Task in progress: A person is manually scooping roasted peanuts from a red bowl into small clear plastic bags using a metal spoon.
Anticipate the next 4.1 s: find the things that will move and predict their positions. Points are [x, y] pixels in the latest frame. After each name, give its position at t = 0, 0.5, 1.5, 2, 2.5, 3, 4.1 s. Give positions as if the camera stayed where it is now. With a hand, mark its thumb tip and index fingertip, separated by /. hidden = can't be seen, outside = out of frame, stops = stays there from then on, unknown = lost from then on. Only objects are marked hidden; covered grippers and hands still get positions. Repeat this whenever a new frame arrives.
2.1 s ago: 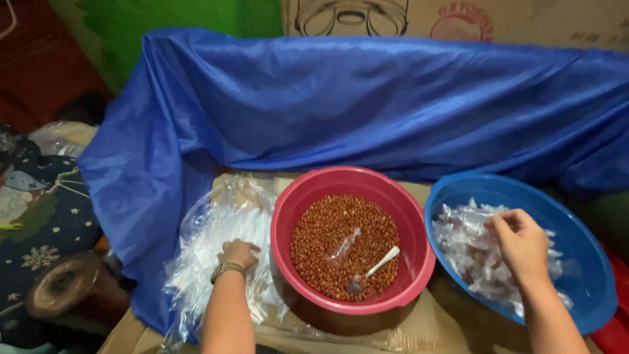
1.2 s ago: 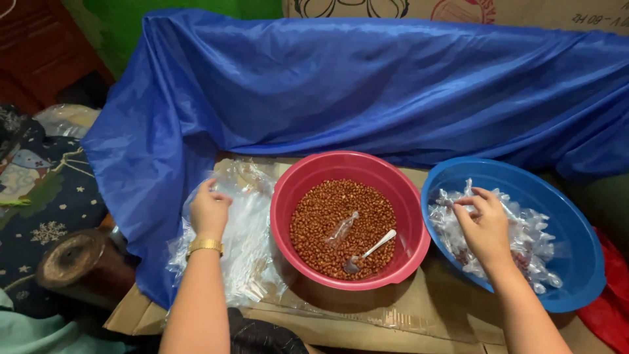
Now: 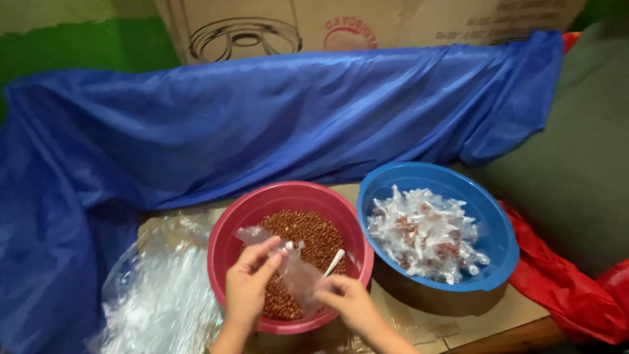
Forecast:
metal spoon: [328, 270] [328, 270] [328, 270] [328, 270] [328, 270] [328, 270] [327, 285]
narrow clear plastic bag: [287, 265] [264, 258] [345, 281] [314, 244] [307, 255] [331, 284] [252, 242]
left hand: [280, 257]/[278, 239] [251, 246]/[239, 226] [333, 319]/[338, 293] [263, 256]/[266, 245] [296, 268]/[277, 229] [330, 285]/[329, 296] [253, 246]/[251, 246]
right hand: [313, 296]/[313, 295] [401, 203]/[392, 198] [363, 228]/[341, 245] [375, 228]/[369, 223] [352, 250]/[346, 253] [335, 266]/[337, 281] [336, 271]/[330, 272]

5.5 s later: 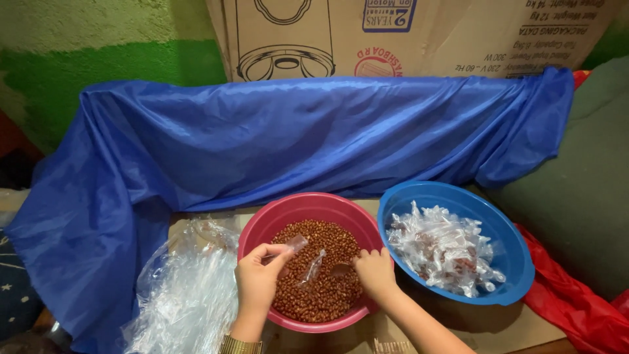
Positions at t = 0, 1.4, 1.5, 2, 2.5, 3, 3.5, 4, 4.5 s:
metal spoon: [351, 267] [347, 245] [345, 244] [332, 241] [332, 241] [343, 238] [347, 294] [342, 286] [342, 286]
narrow clear plastic bag: [286, 251] [292, 255] [293, 253] [288, 256] [302, 259] [315, 256] [314, 252] [325, 260] [327, 261]
left hand: [291, 251]/[291, 250] [294, 255]/[294, 260] [293, 256]/[293, 261] [296, 258]/[295, 259] [309, 257]/[310, 244] [321, 264]/[318, 248] [316, 262]/[311, 244] [326, 267]/[328, 249] [330, 268]/[330, 250]
right hand: [363, 265]/[359, 264] [362, 242]/[359, 246] [357, 241]/[354, 245] [352, 232]/[347, 240] [345, 220]/[347, 225] [371, 221]/[369, 228] [366, 290]/[363, 291] [337, 267]/[332, 254] [340, 264]/[337, 255]

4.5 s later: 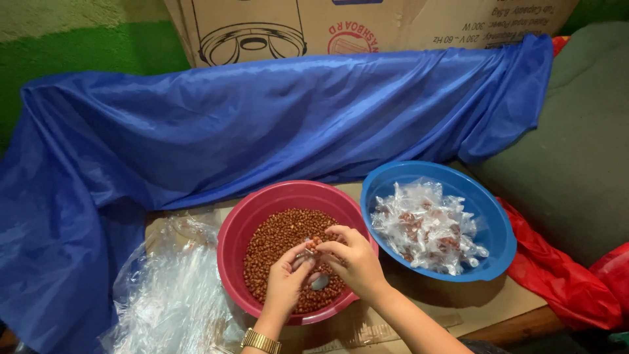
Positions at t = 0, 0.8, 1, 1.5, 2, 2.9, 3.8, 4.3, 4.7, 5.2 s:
narrow clear plastic bag: [311, 254] [313, 256] [313, 256] [322, 260] [330, 255] [310, 274] [316, 292] [324, 267] [312, 237] [321, 229]
left hand: [314, 260]/[313, 241] [313, 262]/[315, 244] [313, 261]/[315, 243] [319, 268]/[310, 238] [329, 273]/[311, 235] [313, 255]/[330, 271] [326, 295]/[331, 289] [316, 247]/[323, 243] [308, 229]/[317, 220] [318, 230]/[320, 228]
right hand: [324, 256]/[320, 246] [330, 245]/[326, 243] [325, 252]/[321, 243] [332, 245]/[330, 247] [326, 235]/[323, 238] [336, 248]/[328, 219] [321, 288]/[317, 288] [319, 242]/[317, 238] [307, 236]/[314, 237] [315, 241]/[321, 237]

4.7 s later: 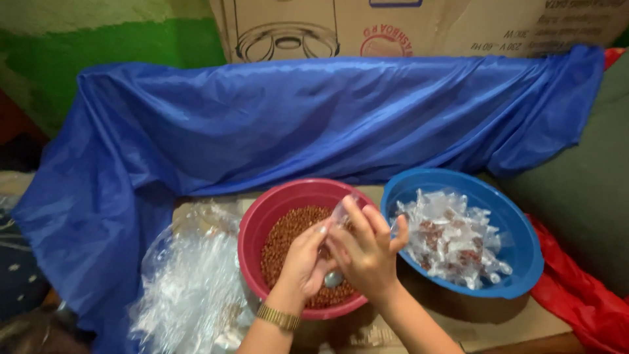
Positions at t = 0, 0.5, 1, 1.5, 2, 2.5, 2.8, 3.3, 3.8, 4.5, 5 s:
metal spoon: [337, 278] [337, 278] [337, 278] [337, 278] [337, 278] [337, 278] [337, 278] [337, 278] [346, 270] [360, 270] [351, 271]
small knotted clear packet: [315, 251] [315, 251] [315, 251] [315, 251] [315, 251] [315, 251] [315, 251] [315, 247] [421, 213] hidden hidden
narrow clear plastic bag: [332, 234] [341, 228] [338, 242] [332, 236] [336, 232] [380, 239] [463, 230] hidden hidden hidden hidden
left hand: [328, 226]/[338, 219] [338, 229]/[340, 227] [337, 236]/[338, 243] [330, 227]/[332, 226] [336, 229]/[338, 228] [329, 215]/[329, 213] [248, 230]/[248, 226] [301, 254]/[296, 256] [416, 222]/[408, 210] [150, 247]/[134, 250] [197, 280]/[200, 281]
right hand: [328, 232]/[334, 234] [334, 238]/[341, 235] [337, 244]/[332, 233] [333, 238]/[330, 232] [337, 233]/[343, 232] [384, 225]/[388, 223] [466, 214]/[470, 211] [384, 258]/[388, 258] [381, 308]/[380, 311] [376, 248]/[375, 251] [376, 253]/[375, 258]

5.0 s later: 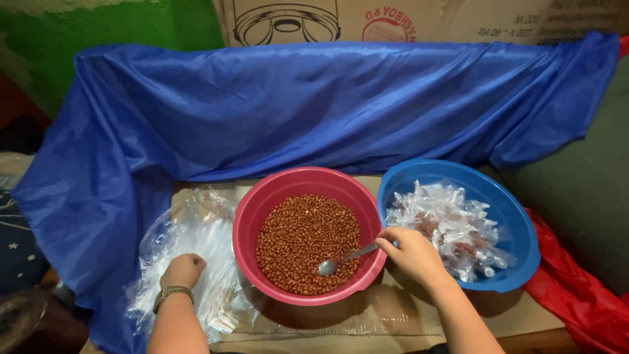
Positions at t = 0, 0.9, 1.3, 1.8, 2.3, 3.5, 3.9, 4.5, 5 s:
metal spoon: [352, 256] [342, 264] [342, 264] [342, 264] hidden [341, 244] [341, 224] [337, 189] [328, 202]
narrow clear plastic bag: hidden [311, 229] [326, 244] [322, 224] [342, 251] [280, 225] [289, 215] [290, 209] [296, 226]
empty clear plastic sleeve: hidden [249, 239] [250, 241] [263, 233] [257, 236] stops
left hand: [202, 263]/[205, 264] [311, 225]/[310, 221] [316, 235]/[313, 237] [262, 213]/[272, 214] [351, 260]/[352, 251] [281, 225]/[280, 218] [288, 221]/[286, 215] [288, 215]/[287, 204] [296, 219]/[295, 205]
right hand: [378, 240]/[377, 245] [345, 252]/[351, 221] [342, 266]/[342, 270] [375, 232]/[375, 223] [351, 252]/[345, 235] [355, 235]/[354, 237] [360, 218]/[363, 220] [364, 180]/[374, 180] [349, 186]/[363, 187]

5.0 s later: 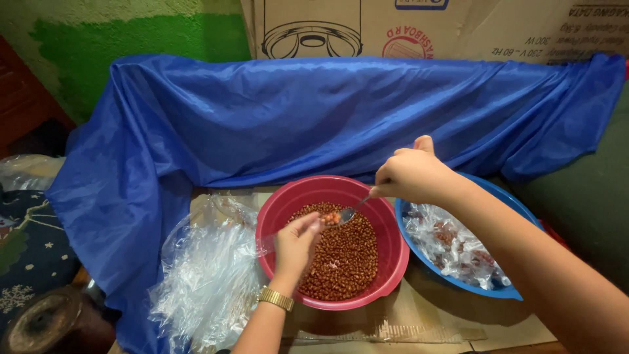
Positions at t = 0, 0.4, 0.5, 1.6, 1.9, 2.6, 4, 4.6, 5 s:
metal spoon: [357, 207] [365, 217] [365, 280] stops
narrow clear plastic bag: [317, 231] [337, 261] [337, 263] [341, 273] [342, 292] [356, 247] [361, 261] [355, 235] [360, 237]
left hand: [318, 225]/[317, 211] [336, 236]/[333, 224] [334, 233]/[332, 223] [350, 263]/[353, 238] [365, 267]/[368, 262] [355, 246]/[366, 264] [354, 241]/[357, 237] [353, 234]/[356, 232] [356, 239]/[357, 243]
right hand: [373, 193]/[386, 194] [408, 204]/[423, 214] [410, 229]/[423, 239] [351, 244]/[351, 249] [346, 253]/[345, 254] [400, 208]/[406, 204] [361, 236]/[359, 234] [352, 237]/[362, 248] [357, 244]/[358, 244]

